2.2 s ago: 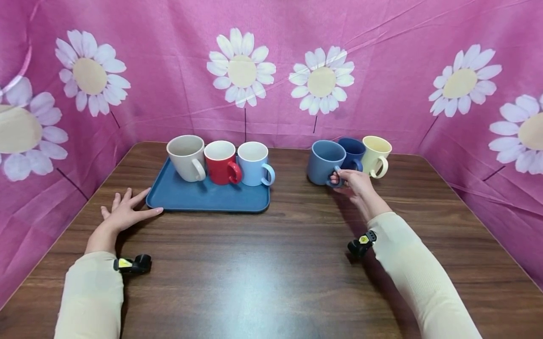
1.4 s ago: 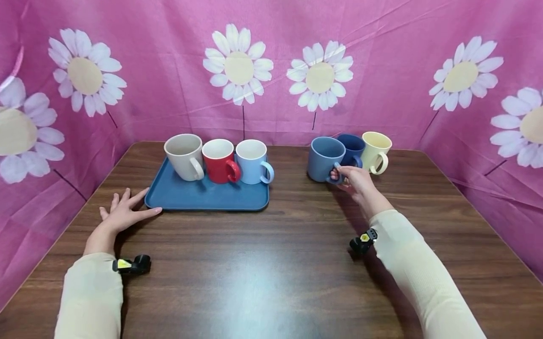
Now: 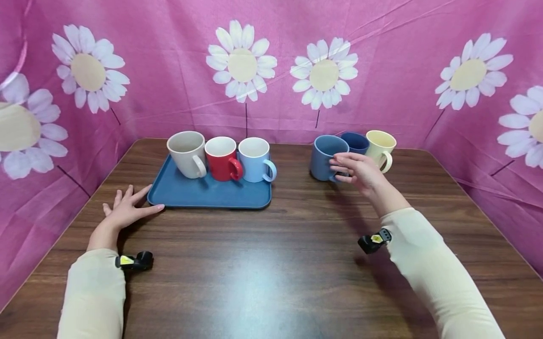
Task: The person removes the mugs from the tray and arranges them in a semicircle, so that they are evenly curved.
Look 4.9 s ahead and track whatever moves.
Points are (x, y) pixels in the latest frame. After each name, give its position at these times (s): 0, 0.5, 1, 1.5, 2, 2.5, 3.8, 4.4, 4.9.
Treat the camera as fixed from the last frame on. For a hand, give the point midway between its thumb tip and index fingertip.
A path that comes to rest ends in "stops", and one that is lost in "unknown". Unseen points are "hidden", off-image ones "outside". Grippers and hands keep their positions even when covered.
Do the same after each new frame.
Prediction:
light blue mug: (255, 160) (255, 160) (255, 160) (254, 160) (255, 160) (254, 161) (278, 168) (298, 182) (325, 197)
right hand: (341, 156) (297, 159) (278, 162) (272, 165) (271, 165) (271, 167) (299, 174) (324, 191) (355, 209)

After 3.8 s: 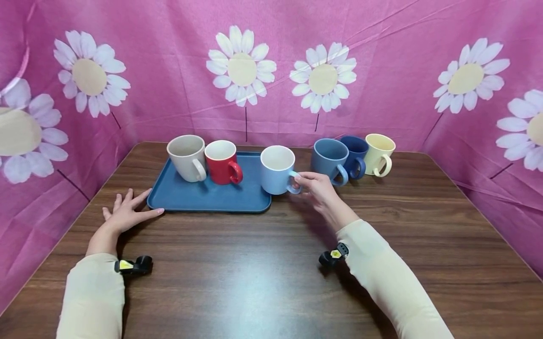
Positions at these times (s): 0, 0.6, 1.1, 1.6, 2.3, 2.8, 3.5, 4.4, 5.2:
light blue mug: (277, 170) (297, 185) (324, 199) (361, 207) (409, 201) (423, 188) (414, 172) (410, 167) (407, 167)
right hand: (299, 177) (324, 194) (354, 211) (396, 223) (444, 219) (449, 200) (435, 181) (429, 173) (422, 174)

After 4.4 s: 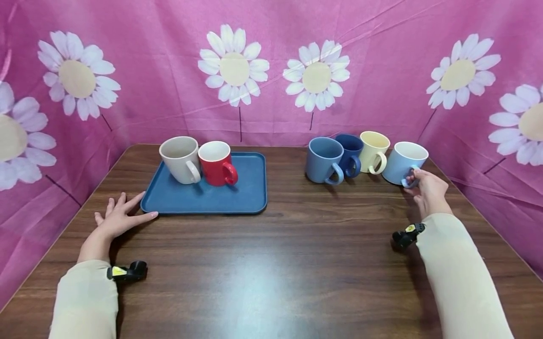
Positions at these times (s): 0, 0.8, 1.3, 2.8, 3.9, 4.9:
right hand: (424, 170) (417, 171) (414, 170) (423, 161) (331, 141) (252, 162)

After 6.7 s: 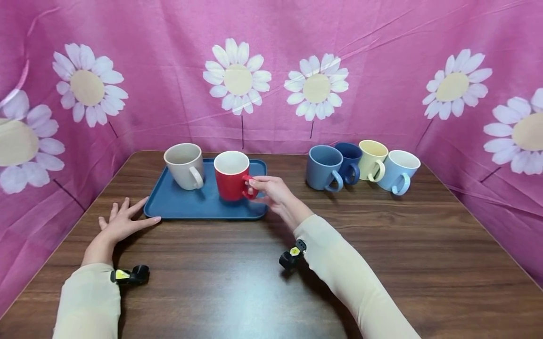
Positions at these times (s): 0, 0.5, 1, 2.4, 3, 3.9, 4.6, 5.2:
red mug: (232, 176) (259, 175) (287, 183) (308, 187) stops
right hand: (251, 182) (280, 184) (310, 192) (331, 196) (332, 195) (339, 194) (337, 170) (289, 155)

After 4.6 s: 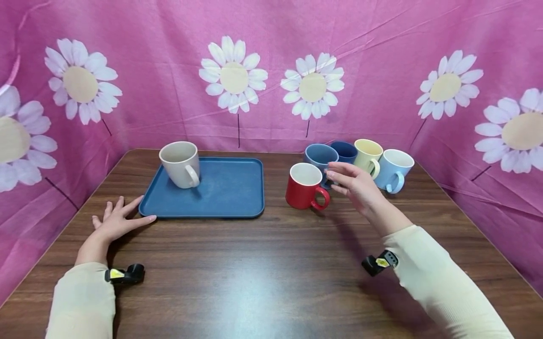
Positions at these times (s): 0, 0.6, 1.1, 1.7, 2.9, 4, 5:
large beige mug: (181, 165) (181, 165) (181, 165) (181, 165) (180, 164) (198, 183) (230, 199)
right hand: (333, 168) (286, 154) (250, 153) (220, 159) (190, 172) (217, 192) (257, 208)

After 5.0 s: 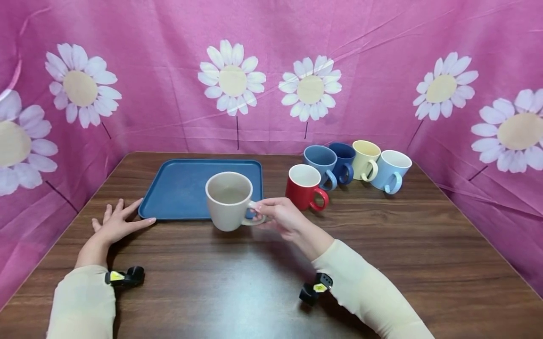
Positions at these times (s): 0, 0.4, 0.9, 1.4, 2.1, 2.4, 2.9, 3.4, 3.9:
large beige mug: (229, 201) (253, 212) (294, 227) (340, 235) (397, 218) (410, 210) (425, 195) (427, 189) hidden
right hand: (256, 209) (284, 222) (330, 241) (382, 256) (437, 240) (446, 228) (454, 208) (451, 199) unknown

